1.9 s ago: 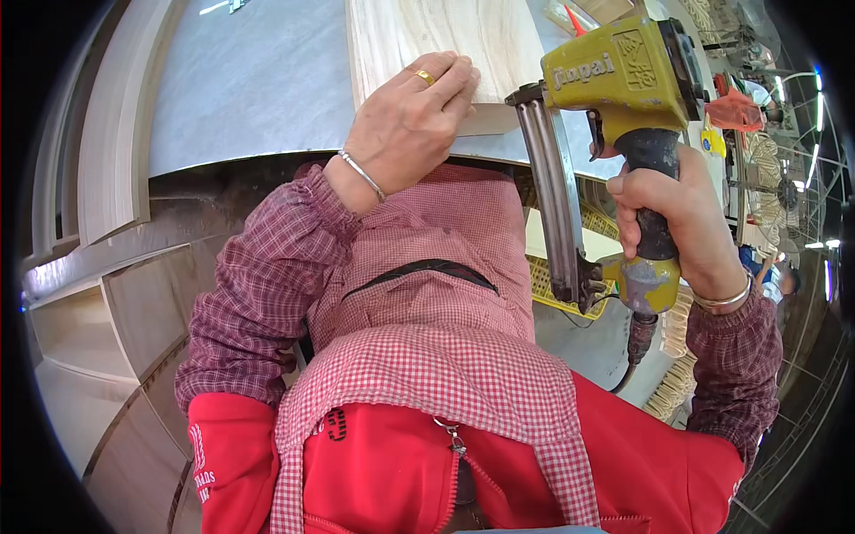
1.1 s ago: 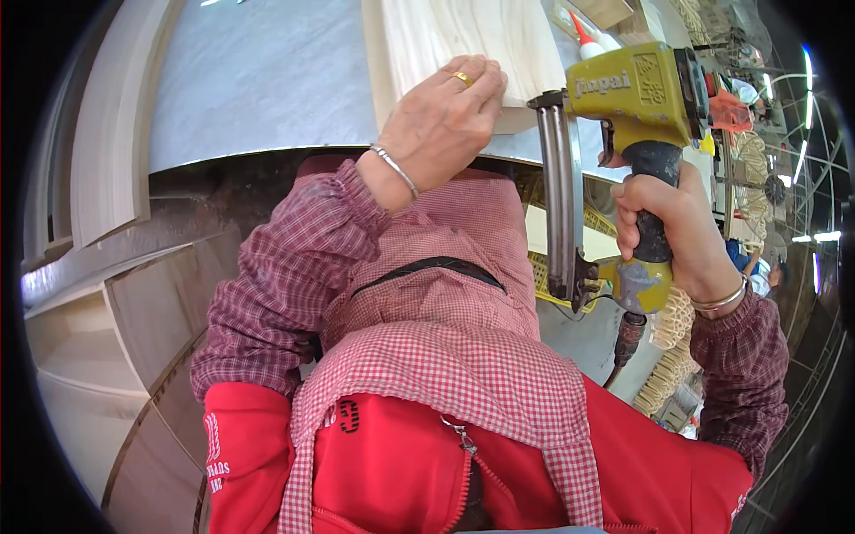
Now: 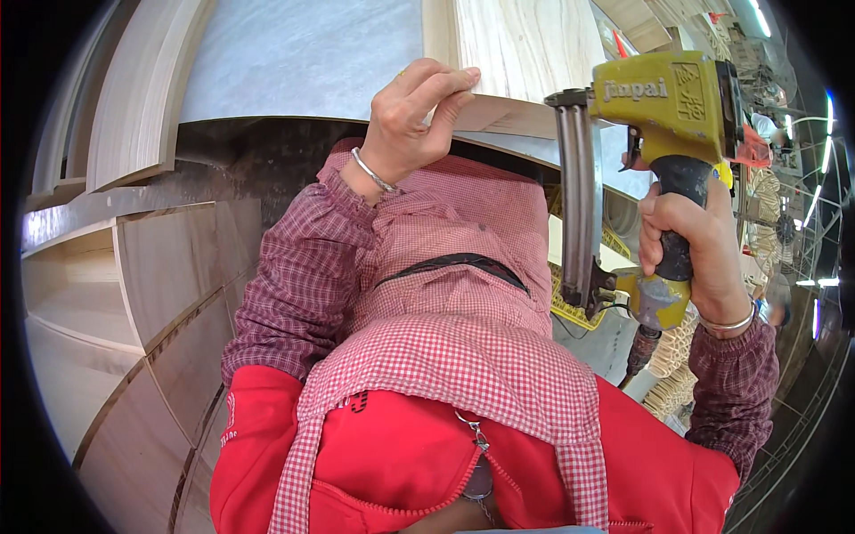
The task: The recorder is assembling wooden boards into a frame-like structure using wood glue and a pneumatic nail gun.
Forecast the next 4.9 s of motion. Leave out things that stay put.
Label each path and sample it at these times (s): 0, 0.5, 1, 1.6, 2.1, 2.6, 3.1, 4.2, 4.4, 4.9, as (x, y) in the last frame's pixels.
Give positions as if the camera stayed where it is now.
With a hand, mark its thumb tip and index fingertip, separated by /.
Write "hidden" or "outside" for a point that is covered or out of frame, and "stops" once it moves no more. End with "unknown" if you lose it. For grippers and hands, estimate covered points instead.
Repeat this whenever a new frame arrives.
yellow pneumatic nail gun: (655, 163) (648, 154) (646, 166) (648, 169) (635, 151) (634, 139) (637, 136) (670, 171) stops
long wooden box frame: (514, 47) (516, 45) (519, 35) (515, 30) (522, 24) (529, 21) (530, 19) (531, 43) (521, 41) (520, 42)
left hand: (464, 94)/(478, 79) (469, 94)/(485, 81) (476, 95)/(485, 81) (452, 70)/(480, 54) (446, 65)/(500, 51) (453, 62)/(511, 50) (440, 59)/(507, 44) (435, 152)/(422, 98) (444, 134)/(416, 91) (458, 120)/(419, 80)
right hand: (652, 206)/(651, 208) (643, 200)/(642, 204) (643, 208)/(638, 199) (641, 209)/(640, 202) (635, 208)/(631, 214) (633, 193)/(630, 199) (637, 196)/(637, 198) (658, 188)/(671, 185) (655, 181)/(671, 181) (652, 180)/(671, 181)

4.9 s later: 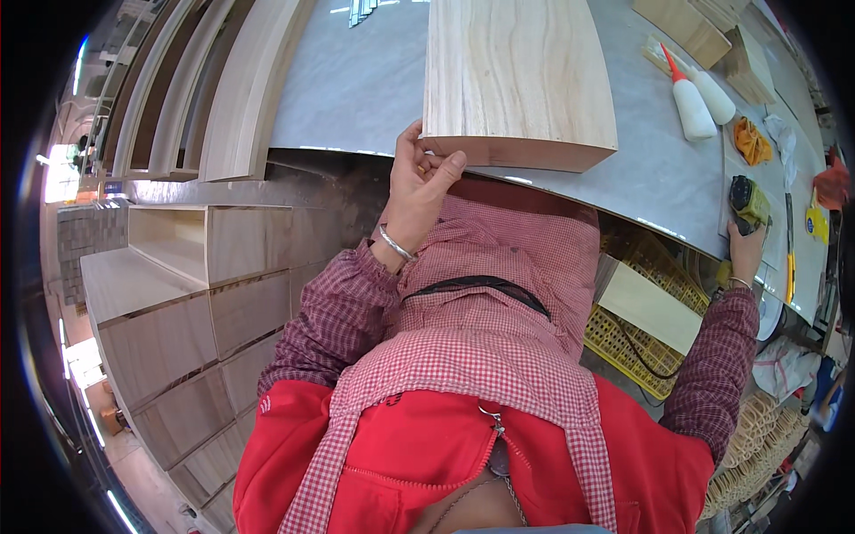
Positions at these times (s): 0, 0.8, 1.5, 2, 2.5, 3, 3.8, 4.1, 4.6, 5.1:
yellow pneumatic nail gun: (749, 214) (744, 238) stops
long wooden box frame: (514, 69) (425, 30) (439, 25) (443, 82) (490, 137) (569, 71) (559, 101) (560, 118) stops
left hand: (457, 156)/(428, 123) (273, 181)/(287, 166) (253, 176)/(263, 165) (239, 168)/(235, 162) (284, 101)/(272, 91) outside (471, 167)/(460, 115) (488, 191)/(483, 143) (486, 172)/(482, 131) (478, 164)/(472, 128)
right hand: (735, 223)/(758, 224) (627, 47)/(641, 30) outside (666, 138)/(668, 115) (662, 319)/(677, 291) (629, 331)/(642, 313) (525, 220)/(516, 212) (639, 232)/(654, 213) (633, 196)/(635, 183) (632, 197)/(635, 183)

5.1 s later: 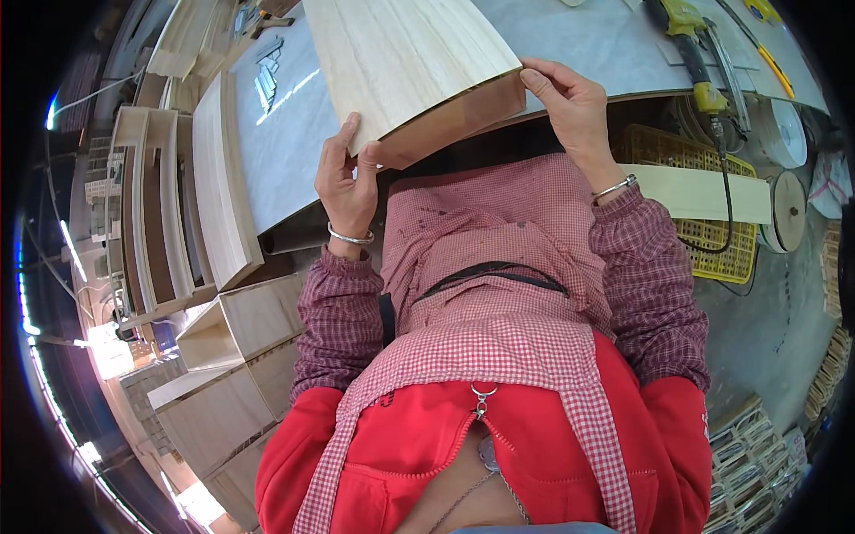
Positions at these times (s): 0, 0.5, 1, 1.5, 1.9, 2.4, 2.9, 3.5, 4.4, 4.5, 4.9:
left hand: (380, 145)/(359, 122) (377, 147)/(356, 121) (367, 150)/(346, 124) (362, 152)/(340, 127) (353, 154)/(331, 129) (365, 158)/(344, 134) (370, 154)/(351, 127) (380, 151)/(356, 125) (457, 107)/(467, 85) (455, 108)/(466, 87) (441, 113)/(453, 90)
right hand: (526, 77)/(523, 65) (538, 86)/(531, 69) (559, 108)/(552, 94) (531, 132)/(523, 114) (530, 135)/(524, 118) (527, 94)/(523, 78) (517, 84)/(501, 66) (520, 79)/(505, 65) (517, 86)/(502, 67) (518, 88)/(506, 64) (516, 94)/(509, 69)

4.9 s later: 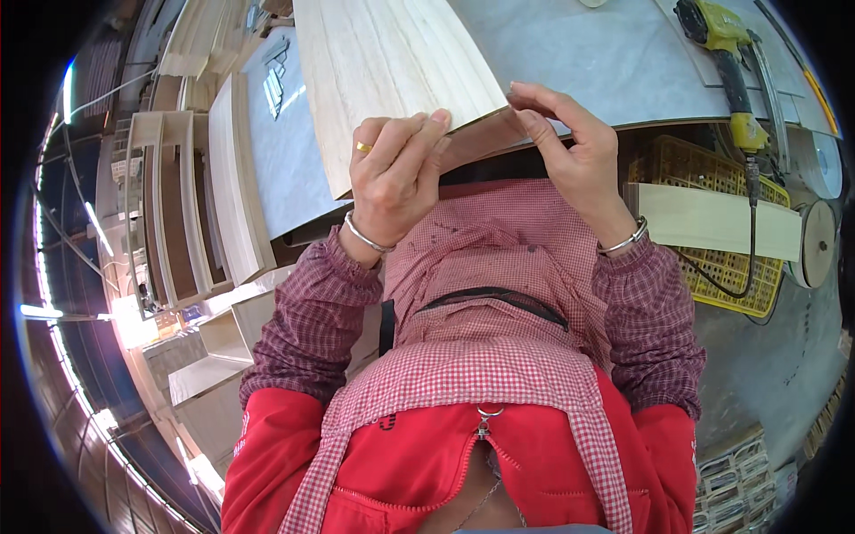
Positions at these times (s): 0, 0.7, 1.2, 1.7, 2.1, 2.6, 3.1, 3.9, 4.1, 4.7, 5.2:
yellow pneumatic nail gun: (729, 64) (729, 64) (763, 69) (613, 129) (616, 118) (599, 117) (589, 118) (483, 128) (503, 123) (523, 118) (520, 136)
long wooden box frame: (394, 67) (392, 73) (396, 85) (396, 83) (400, 87) (402, 90) (396, 88) (403, 79) (409, 78) (418, 77) (412, 93)
left hand: (440, 141)/(450, 118) (435, 146)/(447, 120) (452, 134)/(464, 109) (465, 128)/(472, 109) (464, 131)/(480, 104) (464, 131)/(481, 107) (466, 131)/(469, 119) (458, 115)/(463, 107) (466, 116)/(469, 117) (468, 119)/(475, 107) (430, 142)/(417, 126)
right hand: (524, 121)/(516, 91) (701, 78)/(708, 42) (762, 105)/(774, 98) (624, 202)/(630, 179) (628, 194)/(637, 166) (612, 195)/(627, 170) (614, 207)/(626, 183) (508, 222)/(544, 186) (525, 215)/(557, 181) (552, 213)/(571, 178) (549, 222)/(568, 186)

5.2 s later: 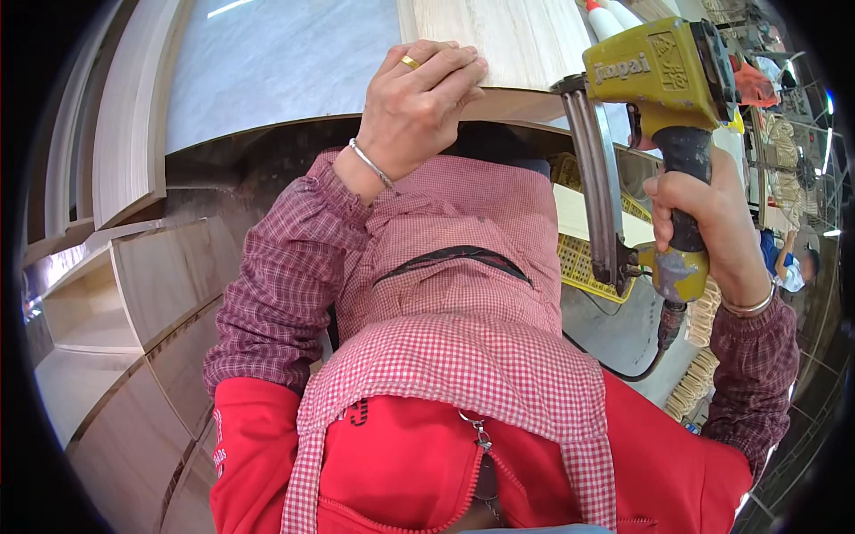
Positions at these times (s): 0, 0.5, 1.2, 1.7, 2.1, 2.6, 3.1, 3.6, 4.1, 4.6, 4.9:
yellow pneumatic nail gun: (657, 133) (661, 118) (660, 123) (654, 133) (655, 133) (657, 135) (652, 120) (651, 121) (656, 122) (696, 174) (687, 150)
long wooden box frame: (494, 37) (523, 29) (518, 23) (515, 34) (518, 34) (522, 26) (533, 17) (537, 15) (532, 15) outside (512, 36)
left hand: (472, 84)/(483, 65) (506, 79)/(527, 62) (508, 78)/(509, 60) (487, 87)/(478, 89) (491, 84)/(484, 87) (492, 42)/(485, 46) (518, 42)/(498, 46) (523, 41)/(503, 46) (516, 46)/(503, 50) (486, 143)/(469, 137) (426, 138)/(424, 125)
right hand: (660, 183)/(642, 167) (665, 175)/(646, 155) (658, 172)/(641, 149) (657, 179)/(642, 155) (659, 180)/(644, 153) (661, 184)/(651, 166) (660, 186)/(646, 171) (660, 185)/(640, 153) (665, 176)/(655, 158) (686, 192)/(686, 192) (672, 169)/(676, 166)

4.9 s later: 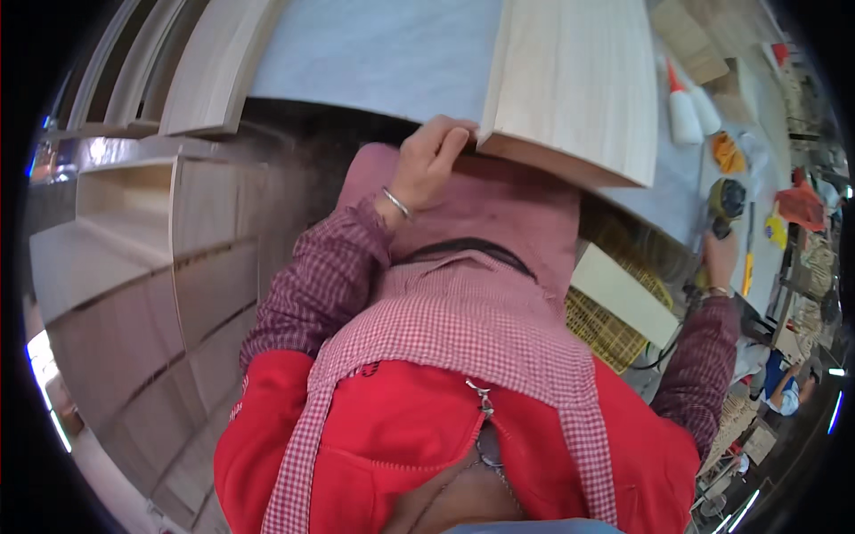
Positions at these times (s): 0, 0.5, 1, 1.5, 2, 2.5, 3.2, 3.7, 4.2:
yellow pneumatic nail gun: (723, 220) (718, 212) (710, 203) (732, 223) (732, 223) (732, 223) (732, 223) (732, 223) hidden
long wooden box frame: (568, 73) (582, 109) (591, 96) (692, 14) outside (531, 16) (508, 3) hidden hidden
left hand: (473, 154)/(474, 142) (483, 164)/(485, 156) (503, 158)/(496, 152) outside outside (394, 96)/(405, 95) (331, 123)/(330, 115) unknown
right hand: (706, 238)/(710, 237) (702, 217)/(722, 217) (695, 214)/(717, 211) (693, 168)/(700, 152) (705, 147)/(685, 134) (636, 53)/(606, 45) (546, 36)/(543, 32) unknown

